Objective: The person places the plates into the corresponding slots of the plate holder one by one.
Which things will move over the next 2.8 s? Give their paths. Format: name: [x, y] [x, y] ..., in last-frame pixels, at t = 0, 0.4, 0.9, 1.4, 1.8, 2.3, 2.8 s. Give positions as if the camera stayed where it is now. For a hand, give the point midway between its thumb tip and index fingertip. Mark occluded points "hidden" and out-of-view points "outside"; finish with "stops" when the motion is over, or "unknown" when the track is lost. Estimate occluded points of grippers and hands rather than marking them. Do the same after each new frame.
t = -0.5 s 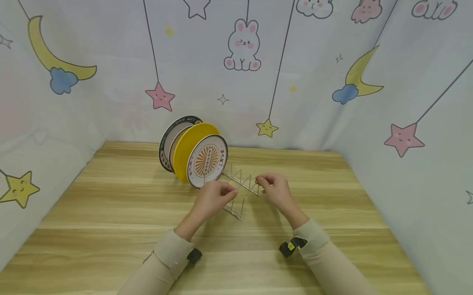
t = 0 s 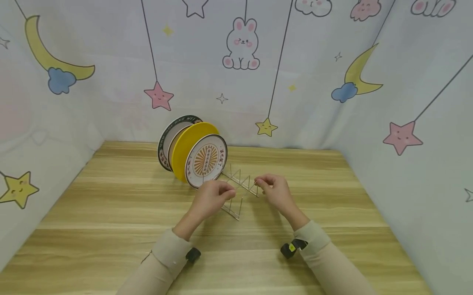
wire plate rack with plates: [208, 169] [209, 169] [215, 168] [225, 166] [234, 164] [238, 164] [238, 167]
left hand: [232, 192] [230, 194] [228, 195] [226, 193] [223, 191] stops
right hand: [252, 180] [252, 183] [253, 188] [252, 194] [249, 198] [247, 200] [247, 204]

